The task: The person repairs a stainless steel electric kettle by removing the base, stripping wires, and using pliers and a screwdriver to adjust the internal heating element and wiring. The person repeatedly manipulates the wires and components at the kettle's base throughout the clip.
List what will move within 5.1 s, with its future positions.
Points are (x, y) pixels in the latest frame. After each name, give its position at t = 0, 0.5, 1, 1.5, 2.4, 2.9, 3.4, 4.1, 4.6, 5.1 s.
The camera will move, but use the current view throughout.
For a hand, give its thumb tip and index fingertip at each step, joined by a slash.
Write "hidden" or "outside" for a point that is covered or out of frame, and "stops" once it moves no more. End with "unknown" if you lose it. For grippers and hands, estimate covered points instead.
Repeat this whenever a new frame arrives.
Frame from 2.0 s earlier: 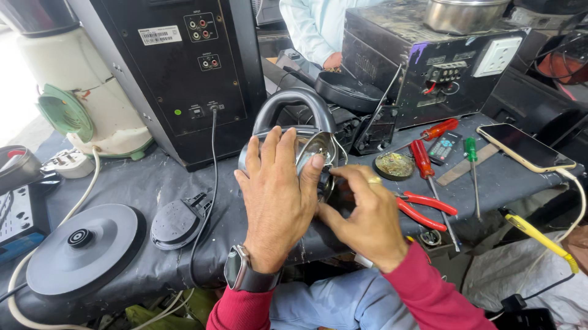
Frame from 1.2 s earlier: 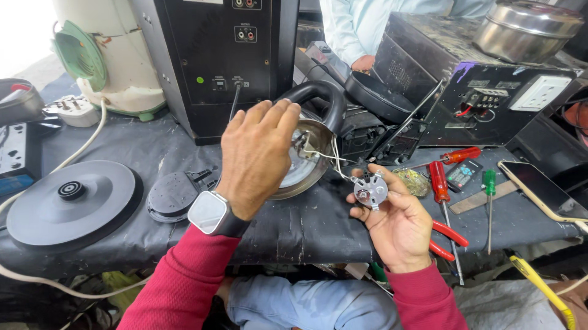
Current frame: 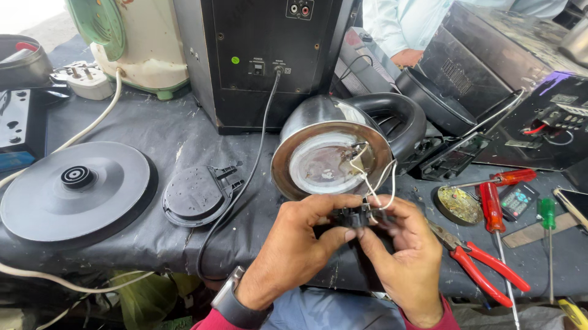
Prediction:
black and metal kettle thermostat connector: (355, 216) (360, 215) (378, 218) (379, 217) (374, 209) (369, 213) (370, 212) (369, 208) (379, 199) (375, 189)
left hand: (353, 235)/(359, 199) (355, 234)/(360, 187) (375, 235)/(374, 188) (383, 234)/(373, 175) (370, 231)/(365, 168) (368, 231)/(362, 171) (369, 233)/(354, 166) (362, 223)/(350, 174) (332, 195)/(358, 194) (366, 218)/(342, 157)
right hand: (362, 232)/(378, 200) (367, 224)/(379, 193) (380, 227)/(393, 183) (378, 232)/(395, 176) (375, 230)/(399, 181) (372, 229)/(399, 186) (377, 228)/(407, 185) (376, 228)/(410, 192) (401, 220)/(399, 186) (402, 180)/(382, 189)

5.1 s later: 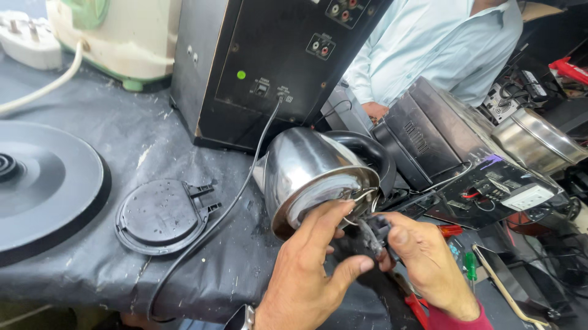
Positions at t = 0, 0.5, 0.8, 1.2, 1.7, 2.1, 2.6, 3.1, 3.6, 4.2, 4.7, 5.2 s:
black and metal kettle thermostat connector: (373, 235) (369, 233) (369, 236) (370, 234) (365, 238) (373, 242) (384, 245) (396, 251) (392, 254) (390, 249) (384, 245) (383, 247)
left hand: (369, 266)/(353, 201) (379, 257)/(362, 211) (376, 256)/(359, 214) (367, 248)/(370, 210) (372, 252)/(374, 213) (378, 260)/(371, 214) (379, 259)/(388, 223) (379, 260)/(405, 232) (380, 264)/(397, 211) (379, 259)/(388, 205) (380, 255)/(371, 205) (378, 256)/(369, 206)
right hand: (396, 229)/(368, 232) (375, 204)/(390, 241) (391, 202)/(383, 238) (400, 255)/(391, 229) (378, 253)/(378, 236) (368, 260)/(365, 243) (359, 269)/(364, 251) (390, 282)/(413, 236) (382, 273)/(397, 246) (380, 269)/(393, 241) (377, 262)/(390, 234) (375, 263)/(390, 235)

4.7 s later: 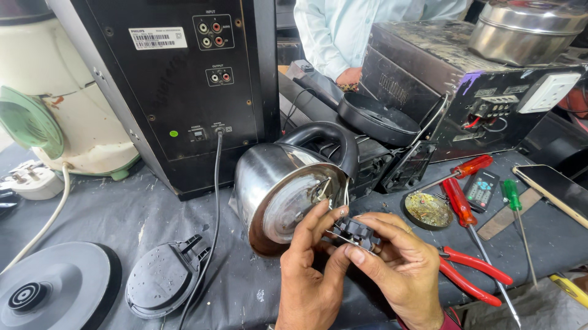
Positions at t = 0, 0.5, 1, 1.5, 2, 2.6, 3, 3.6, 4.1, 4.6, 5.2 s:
black and metal kettle thermostat connector: (355, 235) (355, 236) (358, 237) (358, 234) (355, 233) (359, 230) (359, 238) (349, 241) (319, 238) (329, 242) (325, 244)
left hand: (353, 247)/(327, 202) (352, 247)/(327, 203) (352, 248)/(328, 203) (349, 250)/(328, 204) (352, 248)/(326, 202) (352, 245)/(338, 200) (348, 254)/(339, 210) (355, 256)/(339, 219) (321, 236)/(312, 214) (319, 238)/(320, 212) (317, 234)/(314, 222)
right hand: (355, 253)/(359, 221) (355, 254)/(361, 221) (359, 255)/(360, 223) (362, 253)/(362, 222) (373, 246)/(362, 219) (369, 245)/(361, 215) (367, 249)/(364, 216) (361, 246)/(363, 213) (478, 228)/(478, 206) (494, 204)/(499, 190) (556, 213)/(556, 203)

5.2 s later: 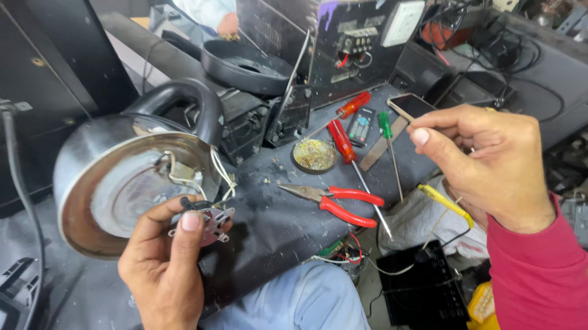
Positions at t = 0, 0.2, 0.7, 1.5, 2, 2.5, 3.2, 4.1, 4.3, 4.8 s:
black and metal kettle thermostat connector: (208, 223) (207, 222) (223, 219) (211, 216) (233, 223) (220, 223) (217, 204) (220, 202) stops
long screwdriver with translucent orange-red handle: (342, 113) (342, 113) (342, 113) (342, 113) (340, 115) (372, 147) (410, 183) (404, 196) (405, 198) (413, 210)
left hand: (192, 216)/(191, 201) (185, 213)/(189, 202) (205, 216)/(214, 188) (180, 218)/(213, 188) (203, 221)/(234, 204) (178, 216)/(226, 195) (180, 197)/(208, 197) (184, 193)/(220, 188) (188, 193)/(220, 187) (190, 194)/(220, 188)
right hand: (417, 134)/(416, 123) (412, 153)/(411, 144) (367, 108)/(350, 98) (377, 91)/(369, 87) (357, 118)/(344, 113) unknown

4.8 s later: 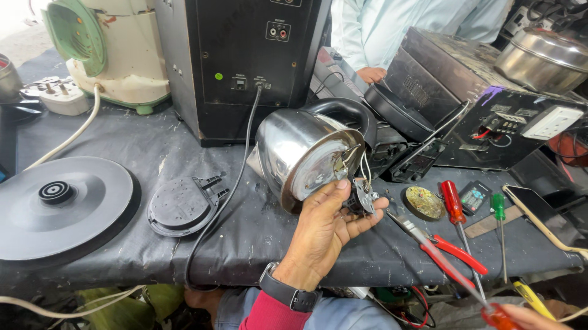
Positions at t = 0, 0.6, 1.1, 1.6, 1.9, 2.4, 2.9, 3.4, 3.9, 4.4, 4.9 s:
black and metal kettle thermostat connector: (361, 198) (366, 197) (369, 198) (371, 198) (371, 197) (369, 193) (378, 199) (376, 200) (380, 203) (375, 197) (369, 194)
long screwdriver with translucent orange-red handle: (487, 308) (488, 228) stops
red-handled needle-nose pliers: (430, 242) (430, 242) (431, 241) (434, 287) (448, 294) (416, 278) (426, 260) (417, 254) (412, 255) (398, 271) (402, 302)
left hand: (343, 180)/(362, 187) (348, 180)/(365, 188) (353, 181)/(368, 192) (357, 184)/(370, 188) (354, 181)/(368, 187) (352, 181)/(369, 186) (371, 191)/(375, 183) (381, 206)/(374, 192) (381, 208)/(375, 194) (360, 188)/(368, 182) (346, 181)/(366, 182)
right hand: (499, 300)/(491, 283) (493, 248)/(492, 226) (438, 279)/(457, 244) (440, 322)/(427, 296) (433, 319)/(420, 310) (435, 325)/(419, 299) (422, 301)/(436, 262) (407, 280)/(426, 284) (392, 280)/(426, 304) (389, 311)/(377, 300) outside/(384, 326)

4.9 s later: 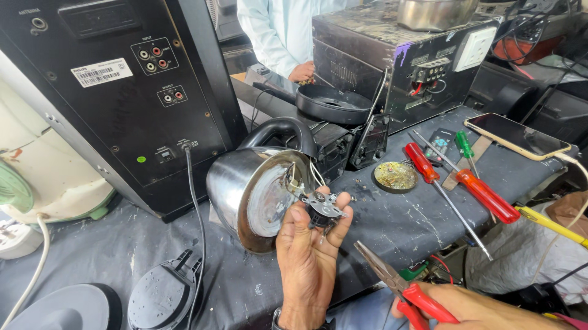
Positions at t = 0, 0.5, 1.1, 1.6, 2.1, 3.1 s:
red-handled needle-nose pliers: (405, 291) (392, 289) outside (430, 275) (407, 275) (384, 261)
right hand: (419, 323)/(404, 318) (414, 326)/(409, 324) outside/(422, 324) (437, 291)/(422, 290) (413, 282)/(402, 295) (396, 296)/(383, 290)

